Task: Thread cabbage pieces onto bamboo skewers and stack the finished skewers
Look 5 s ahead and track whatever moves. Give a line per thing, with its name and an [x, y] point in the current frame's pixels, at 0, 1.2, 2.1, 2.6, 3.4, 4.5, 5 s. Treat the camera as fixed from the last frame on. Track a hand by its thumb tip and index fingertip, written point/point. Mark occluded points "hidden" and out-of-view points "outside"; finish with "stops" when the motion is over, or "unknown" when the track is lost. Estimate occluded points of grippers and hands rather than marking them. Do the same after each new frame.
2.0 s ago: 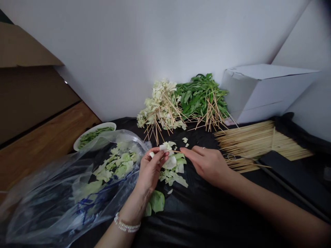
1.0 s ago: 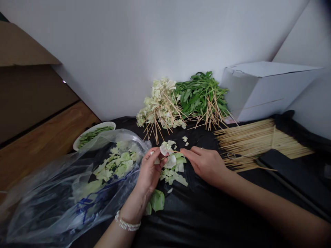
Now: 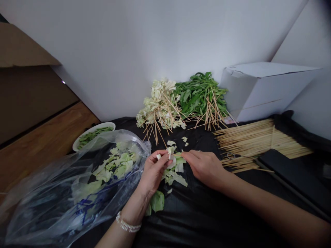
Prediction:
bamboo skewer: [181, 154] [183, 152] [180, 153] [182, 154] [187, 148] [193, 153] [192, 159]
pale cabbage piece: [169, 152] [171, 153] [168, 155] [171, 156] [178, 144] [179, 144] [177, 150]
large white cabbage piece: hidden hidden hidden hidden [171, 161] [180, 156] [180, 159]
left hand: [170, 155]/[168, 154] [169, 155]/[166, 149] [164, 152]/[159, 152] [169, 155]/[165, 155] [175, 163]/[171, 160] [176, 158]/[175, 153] [183, 165]/[175, 159]
right hand: [188, 158]/[182, 159] [189, 155]/[182, 151] [188, 159]/[180, 156] [190, 160]/[181, 156] [193, 152]/[185, 148] [182, 163]/[184, 158] [184, 163]/[189, 165]

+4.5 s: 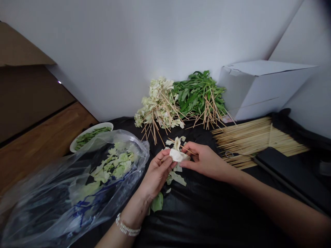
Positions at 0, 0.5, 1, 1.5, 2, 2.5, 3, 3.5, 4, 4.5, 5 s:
bamboo skewer: [191, 152] [190, 158] [201, 169] [192, 172] [193, 171] [198, 174] [195, 166] [193, 160] [179, 151] stops
pale cabbage piece: [177, 143] [175, 149] [168, 165] [176, 183] [176, 182] [177, 207] [183, 198] [177, 166] [168, 149] stops
large white cabbage piece: [178, 156] [178, 158] [176, 158] [176, 159] [174, 164] [174, 171] [169, 176] [164, 152] [159, 148] [159, 151] [157, 157]
left hand: [174, 158]/[173, 152] [181, 164]/[174, 158] [181, 166]/[173, 159] [178, 163]/[176, 163] [179, 163]/[176, 169] [176, 162]/[174, 164] [174, 160]/[176, 164] [168, 154]/[164, 152] [160, 150]/[156, 149] [154, 148]/[155, 149] [158, 150]/[156, 149]
right hand: [180, 163]/[183, 158] [183, 163]/[187, 164] [181, 166]/[181, 169] [178, 164]/[181, 163] [179, 172]/[183, 175] [179, 175]/[178, 172] [179, 168]/[168, 154] [187, 155]/[184, 140] [188, 153]/[180, 151] stops

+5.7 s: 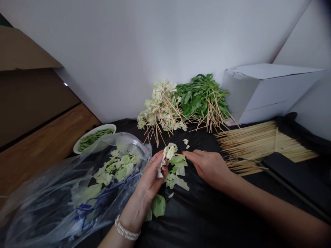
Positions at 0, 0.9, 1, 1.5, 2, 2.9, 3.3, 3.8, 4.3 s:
bamboo skewer: [183, 155] [185, 155] [185, 155] [185, 154] [185, 155] [185, 157] [186, 156] [192, 145] [191, 146]
pale cabbage piece: [172, 150] [172, 151] [172, 151] [172, 151] [172, 152] [174, 153] [174, 153] [180, 140] [178, 141]
large white cabbage piece: [163, 162] [161, 151] [161, 151] [164, 148] [165, 150] [168, 152] [169, 153] [174, 140] [172, 141]
left hand: [163, 154]/[163, 153] [163, 154]/[157, 148] [163, 154]/[157, 151] [161, 153]/[160, 149] [166, 155]/[163, 147] [169, 158]/[166, 148] [171, 159]/[168, 148] [177, 165]/[180, 162] [172, 161]/[174, 155]
right hand: [192, 157]/[183, 154] [190, 157]/[188, 159] [190, 157]/[188, 160] [192, 156]/[188, 159] [192, 158]/[190, 162] [194, 159]/[190, 164] [195, 160]/[191, 165] [195, 147]/[195, 150] [194, 149]/[192, 151]

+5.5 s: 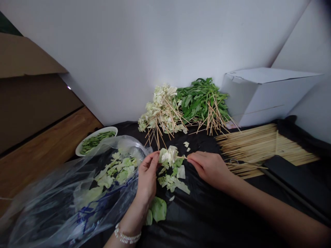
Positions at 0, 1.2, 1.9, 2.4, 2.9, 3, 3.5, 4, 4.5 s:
bamboo skewer: [186, 158] [187, 159] [186, 160] [191, 149] [191, 149] [190, 150] [187, 155] [186, 158] [184, 159]
pale cabbage piece: [174, 154] [174, 157] [173, 160] [179, 145] [179, 145] [179, 146] [176, 152] [174, 157] [172, 159]
large white cabbage piece: [170, 154] [170, 158] [170, 160] [175, 145] [175, 146] [174, 146] [172, 152] [170, 157] [167, 159]
small pale green cabbage piece: [163, 155] [164, 159] [166, 160] [171, 145] [170, 146] [170, 147] [168, 153] [167, 157] [164, 159]
light green cabbage piece: hidden hidden hidden [171, 158] [170, 158] [169, 158] [162, 156] [162, 155] [160, 151]
left hand: [159, 155]/[161, 154] [165, 158]/[164, 158] [167, 158]/[166, 159] [167, 159]/[169, 157] [166, 162]/[170, 158] [165, 159]/[164, 157] [161, 156]/[158, 154] [163, 157]/[158, 151] [159, 155]/[156, 152]
right hand: [190, 160]/[189, 163] [192, 161]/[190, 165] [194, 163]/[191, 168] [195, 152]/[192, 154] [195, 152]/[191, 154] [195, 153]/[191, 155] [192, 157]/[188, 158] [190, 160]/[186, 162] [189, 161]/[182, 163]

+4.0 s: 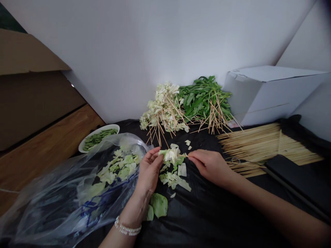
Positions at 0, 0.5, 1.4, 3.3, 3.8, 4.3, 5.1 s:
bamboo skewer: [187, 156] [185, 157] [187, 157] [187, 149] [199, 135] [218, 101] [175, 101]
pale cabbage piece: [175, 154] [173, 156] [174, 156] [162, 153] [165, 127] [219, 69] [168, 77]
large white cabbage piece: [171, 154] [169, 156] [171, 155] [158, 153] [161, 127] [219, 64] [167, 75]
small pale green cabbage piece: [168, 155] [165, 156] [168, 154] [154, 153] [157, 126] [219, 61] hidden
light green cabbage piece: [163, 152] [162, 149] [166, 152] [150, 151] [155, 123] [221, 58] [166, 72]
left hand: [164, 154]/[160, 149] [161, 153]/[157, 149] [165, 155]/[165, 150] [159, 150]/[152, 143] [167, 156]/[155, 141] [198, 193]/[202, 189] [194, 189]/[197, 189]
right hand: [191, 158]/[187, 160] [191, 159]/[183, 161] [191, 159]/[182, 159] [197, 150]/[191, 148] [207, 138]/[206, 141] [214, 128]/[212, 128] [176, 114]/[177, 115]

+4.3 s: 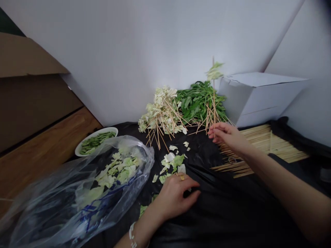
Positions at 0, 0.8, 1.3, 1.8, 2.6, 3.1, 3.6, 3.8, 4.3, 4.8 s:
bamboo skewer: [214, 105] [174, 105] [171, 106] hidden hidden hidden hidden hidden hidden hidden
pale cabbage piece: [215, 75] [167, 82] hidden hidden hidden hidden hidden hidden hidden hidden
large white cabbage piece: [214, 71] [167, 80] hidden hidden hidden hidden hidden hidden hidden hidden
light green cabbage piece: [216, 65] [166, 77] hidden hidden hidden hidden hidden hidden hidden hidden
bamboo skewer: hidden hidden hidden hidden [218, 158] [230, 161] [229, 163] stops
squarish white cabbage piece: [182, 169] [182, 169] [182, 169] [182, 169] [182, 169] [184, 170] [179, 166] [174, 162] [174, 158] [179, 162]
left hand: [198, 192]/[202, 189] [195, 189]/[198, 188] [193, 185]/[196, 184] [186, 176]/[189, 174] [172, 161]/[174, 158] [183, 172]/[186, 166] [180, 167]/[180, 167] [177, 161]/[174, 161] [177, 162]/[173, 160] [179, 163]/[177, 161]
right hand: [211, 129]/[210, 129] [175, 117]/[175, 117] [195, 123]/[196, 127] unknown

